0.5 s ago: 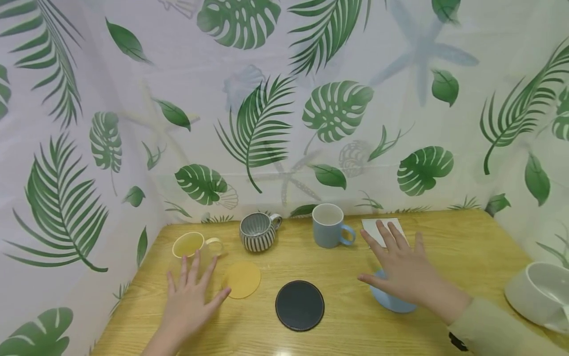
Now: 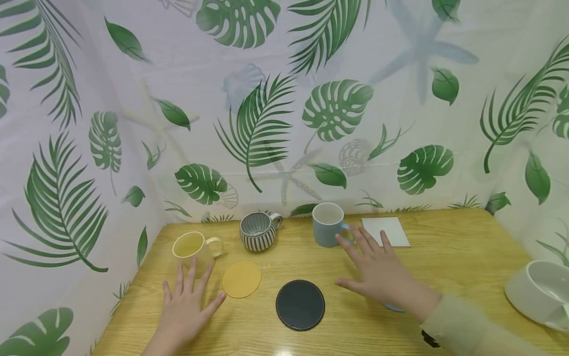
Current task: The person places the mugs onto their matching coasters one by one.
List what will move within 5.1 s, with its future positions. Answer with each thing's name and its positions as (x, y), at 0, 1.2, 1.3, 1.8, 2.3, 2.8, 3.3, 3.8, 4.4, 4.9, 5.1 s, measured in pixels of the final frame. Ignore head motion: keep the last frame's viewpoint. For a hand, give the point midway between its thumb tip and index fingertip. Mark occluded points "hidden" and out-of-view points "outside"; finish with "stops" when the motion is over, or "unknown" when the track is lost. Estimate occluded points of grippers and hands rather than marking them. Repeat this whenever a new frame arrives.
round yellow coaster: (241, 279) (241, 279) (241, 279) (241, 279) (241, 279) (241, 279) (242, 279) (240, 285) (235, 292) stops
left hand: (234, 269) (244, 278) (245, 277) (245, 275) (244, 277) (244, 279) (245, 281) (242, 287) (237, 293) stops
right hand: (341, 250) (291, 265) (288, 265) (278, 264) (273, 270) (269, 273) (268, 275) (267, 282) unknown

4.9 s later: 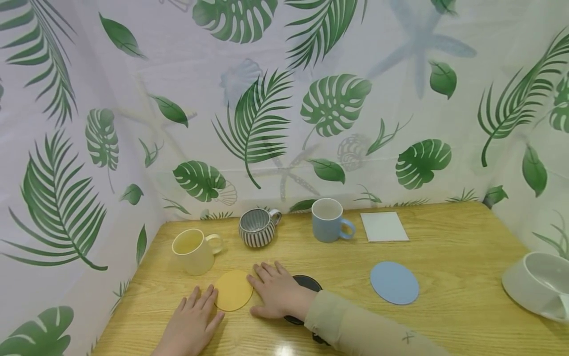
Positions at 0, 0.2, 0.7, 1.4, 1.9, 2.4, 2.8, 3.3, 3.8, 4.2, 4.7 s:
right hand: (260, 284) (259, 281) (258, 277) (257, 277) (257, 277) (254, 265) (253, 260) (250, 254) (239, 246) (233, 243) (233, 238)

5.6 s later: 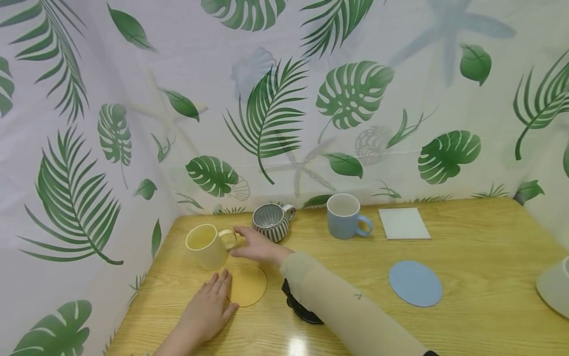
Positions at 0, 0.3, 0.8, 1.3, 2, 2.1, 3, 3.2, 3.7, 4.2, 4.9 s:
yellow mug: (206, 246) (206, 246) (206, 246) (206, 246) (218, 245) (220, 244) (224, 245) (228, 250) (233, 258) (236, 263) (239, 271)
right hand: (246, 234) (245, 235) (245, 241) (244, 245) (249, 239) (250, 238) (264, 227) (267, 229) (269, 234) (271, 246) (273, 255)

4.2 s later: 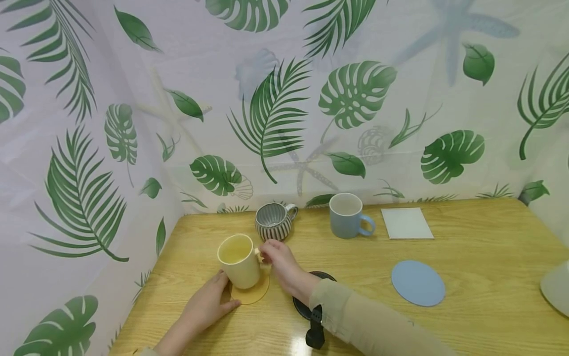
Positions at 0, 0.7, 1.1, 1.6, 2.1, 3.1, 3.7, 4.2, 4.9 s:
left hand: (251, 276) (251, 273) (251, 274) (251, 275) (251, 275) (251, 277) (244, 269) (243, 263) (253, 261)
right hand: (274, 245) (275, 253) (275, 254) (276, 257) (276, 257) (273, 257) (278, 248) (292, 243) (309, 251)

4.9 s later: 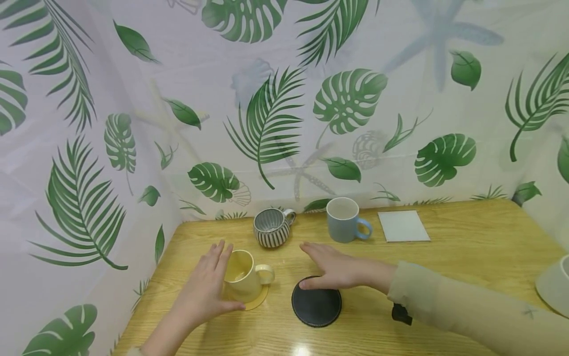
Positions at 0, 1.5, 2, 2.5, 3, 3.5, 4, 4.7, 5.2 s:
left hand: (251, 266) (295, 288) (305, 295) stops
right hand: (307, 255) (329, 283) unknown

